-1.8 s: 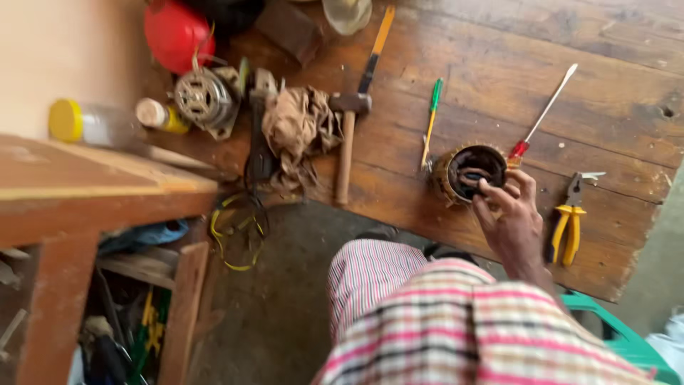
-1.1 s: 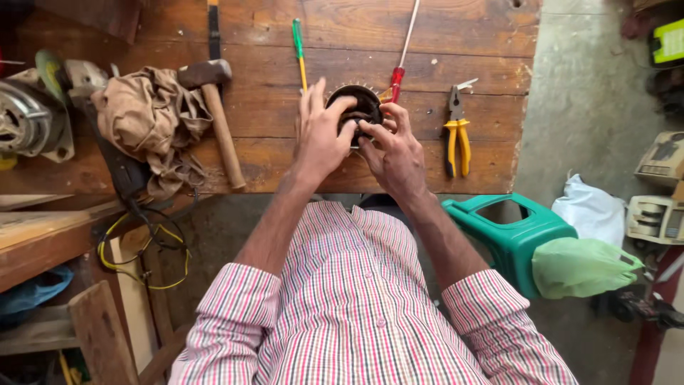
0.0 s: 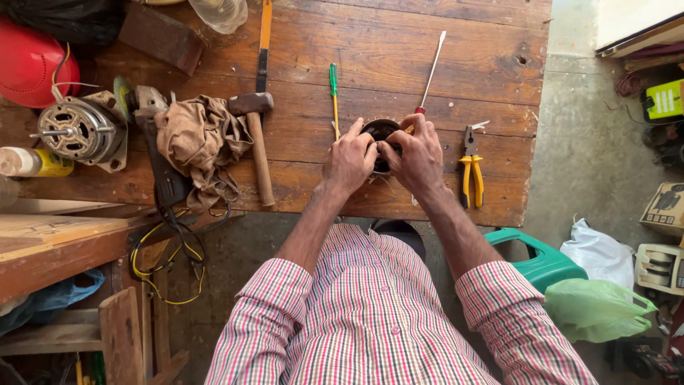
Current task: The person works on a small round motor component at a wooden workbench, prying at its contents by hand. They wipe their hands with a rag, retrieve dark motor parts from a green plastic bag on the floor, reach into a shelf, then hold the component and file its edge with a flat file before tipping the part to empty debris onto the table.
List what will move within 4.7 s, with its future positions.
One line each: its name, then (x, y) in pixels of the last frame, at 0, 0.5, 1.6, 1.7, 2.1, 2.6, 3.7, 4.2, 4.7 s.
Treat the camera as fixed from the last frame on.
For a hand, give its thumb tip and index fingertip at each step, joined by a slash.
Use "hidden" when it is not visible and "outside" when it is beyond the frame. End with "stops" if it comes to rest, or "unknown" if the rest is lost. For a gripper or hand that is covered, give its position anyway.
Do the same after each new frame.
round motor stator with copper windings: (382, 145) (389, 151) (398, 139) (396, 141) (385, 147) (375, 140) hidden (354, 132) (358, 134)
left hand: (374, 145)/(369, 144) (382, 151)/(382, 144) (392, 143)/(392, 136) (395, 141)/(393, 136) (391, 150)/(379, 150) (389, 142)/(383, 133) (369, 131)/(362, 120) (365, 131)/(361, 121) (370, 134)/(366, 122)
right hand: (380, 146)/(389, 141) (393, 152)/(394, 145) (412, 144)/(411, 134) (416, 143)/(414, 134) (414, 169)/(413, 159) (398, 156)/(400, 144) (354, 177)/(345, 139) unknown

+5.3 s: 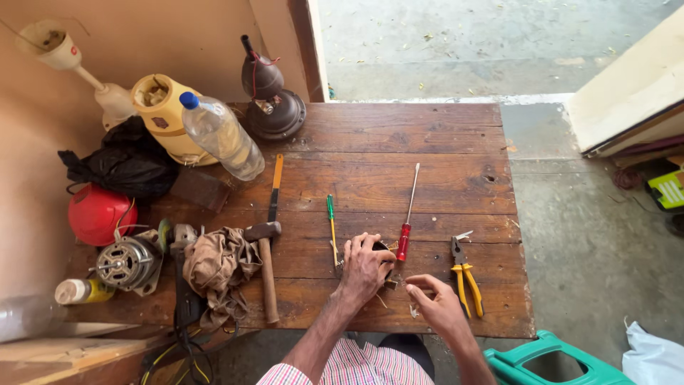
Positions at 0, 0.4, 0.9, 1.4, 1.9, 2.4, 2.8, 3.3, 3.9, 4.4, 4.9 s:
round motor stator with copper windings: (373, 262) (379, 261) (368, 263) (368, 263) (366, 270) (369, 271) (374, 273) (374, 277) (372, 281) (368, 286) (366, 285)
brown cloth rag: (219, 267) (219, 267) (219, 267) (208, 273) (214, 288) (214, 288) (214, 288) (214, 288) (214, 288) (214, 288) (217, 283)
left hand: (392, 266)/(393, 256) (396, 258)/(389, 249) (231, 250)/(207, 266) (188, 272)/(174, 291) (358, 292)/(350, 263) (363, 285)/(358, 276) (364, 285)/(365, 271) (364, 287)/(363, 281) (365, 290)/(366, 283) (364, 293)/(362, 277) (227, 298)/(189, 295)
right hand: (408, 286)/(406, 281) (421, 291)/(417, 285) (444, 306)/(432, 303) (381, 324)/(373, 319) (363, 290)/(365, 267) (370, 283)/(371, 272) (374, 288)/(372, 277) (376, 292)/(379, 277) (372, 295)/(377, 282) (371, 297)/(377, 283) (375, 298)/(375, 269)

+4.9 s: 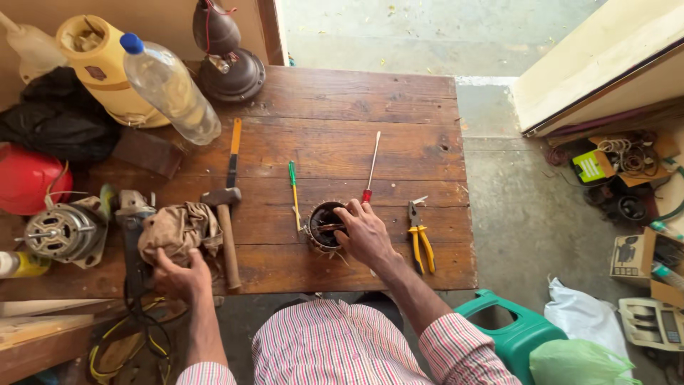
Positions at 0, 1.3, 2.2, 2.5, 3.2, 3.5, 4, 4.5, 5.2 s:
round motor stator with copper windings: (329, 226) (326, 223) (330, 223) (341, 227) (344, 227) (348, 225) (342, 230) stops
brown cloth rag: (180, 234) (196, 228) (193, 247) (193, 247) (193, 247) (193, 247) (193, 247) (199, 237) (308, 247)
left hand: (192, 243)/(152, 240) (199, 232)/(191, 222) (335, 242)/(328, 216) (347, 236)/(337, 230) (355, 231)/(351, 221) (358, 235)/(356, 234) (337, 230)/(332, 226) (202, 254)/(187, 257) (284, 285)/(320, 290)
right hand: (338, 235)/(337, 209) (284, 274)/(288, 244) (356, 256)/(360, 245) (361, 281)/(366, 269) (364, 272)/(367, 261) (369, 272)/(373, 259) (383, 279)/(386, 268) (400, 284)/(399, 273) (316, 263)/(305, 250)

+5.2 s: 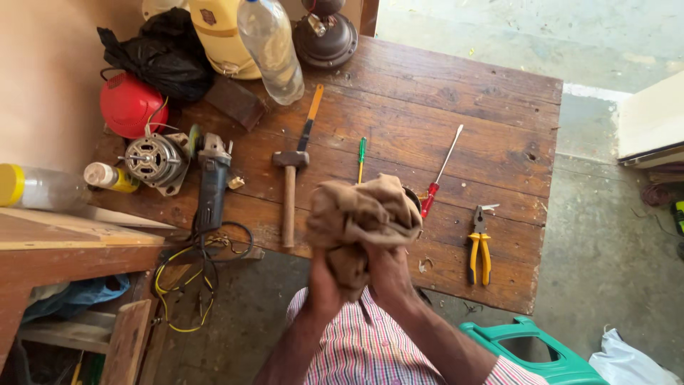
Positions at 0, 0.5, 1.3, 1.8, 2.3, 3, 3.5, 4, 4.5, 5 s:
round motor stator with copper windings: (411, 203) (411, 203) (411, 203) (411, 203) (411, 203) (411, 203) (405, 217) (405, 216) (405, 213) (399, 218)
brown cloth rag: (361, 219) (424, 208) (346, 227) (326, 217) (240, 201) (250, 206) stops
yellow-handled pliers: (479, 241) (479, 241) (479, 241) (479, 241) (479, 241) (480, 250) (477, 211) (473, 180) stops
left hand: (332, 249)/(364, 264) (385, 297)/(375, 242) (336, 241)/(363, 236) (343, 250)/(326, 220) (259, 200)/(232, 189) (405, 243)/(396, 214) (404, 222)/(398, 213) (404, 220)/(397, 211) (402, 220)/(396, 210) (397, 222)/(390, 211)
right hand: (367, 236)/(358, 222) (393, 224)/(392, 201) (336, 236)/(354, 210) (359, 234)/(336, 236) (470, 264)/(475, 264) (468, 278)/(485, 279) (472, 240)/(482, 236) (472, 211)/(479, 204) (445, 153)/(451, 135) (443, 298)/(445, 285)

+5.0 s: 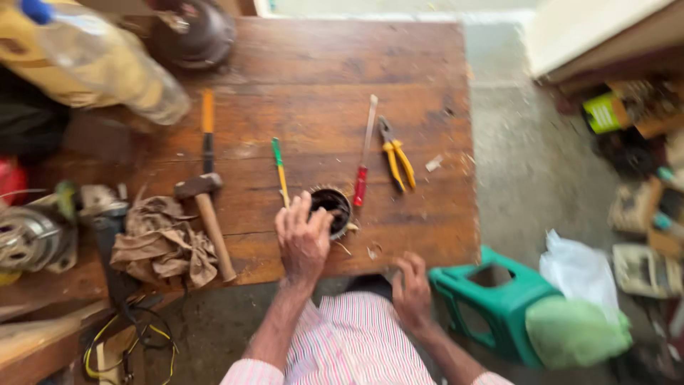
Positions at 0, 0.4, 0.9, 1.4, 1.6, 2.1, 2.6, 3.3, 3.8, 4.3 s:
left hand: (330, 216)/(321, 207) (328, 220)/(322, 209) (330, 215)/(324, 207) (300, 217)/(291, 205) (313, 210)/(306, 210) (299, 224)/(302, 227) (336, 224)/(327, 194) (318, 225)/(311, 200) (334, 222)/(330, 205) (338, 215)/(330, 214)
right hand: (398, 271)/(397, 257) (382, 317)/(378, 300) (331, 214)/(336, 198) (333, 211)/(339, 202) (334, 211)/(340, 203) (335, 212)/(341, 205) (342, 225)/(343, 192) (344, 219)/(342, 200) (356, 214)/(345, 201) (346, 213)/(343, 202)

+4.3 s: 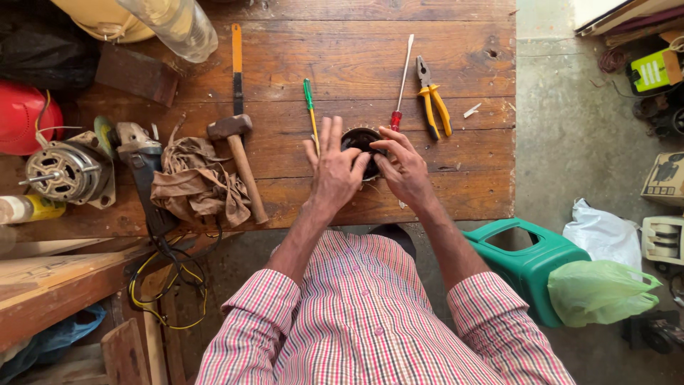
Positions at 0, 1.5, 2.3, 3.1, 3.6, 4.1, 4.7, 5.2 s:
round motor stator with copper windings: (362, 154) (362, 153) (336, 162) stops
light green plastic bag: (600, 292) (600, 292) (600, 292) (600, 292) (590, 297) (573, 309) (595, 312) (584, 310)
left hand: (368, 158)/(358, 158) (360, 154)/(352, 148) (485, 242)/(488, 244) (639, 326)/(636, 311) outside/(661, 292) (620, 306)/(611, 300) (654, 312)/(641, 301) (638, 311)/(629, 302)
right hand: (376, 156)/(373, 144) (367, 154)/(375, 130) (461, 272)/(462, 260) (615, 335)/(622, 331) (670, 313)/(658, 307) (652, 377)/(644, 369) (638, 311)/(635, 297) (613, 318)/(612, 320)

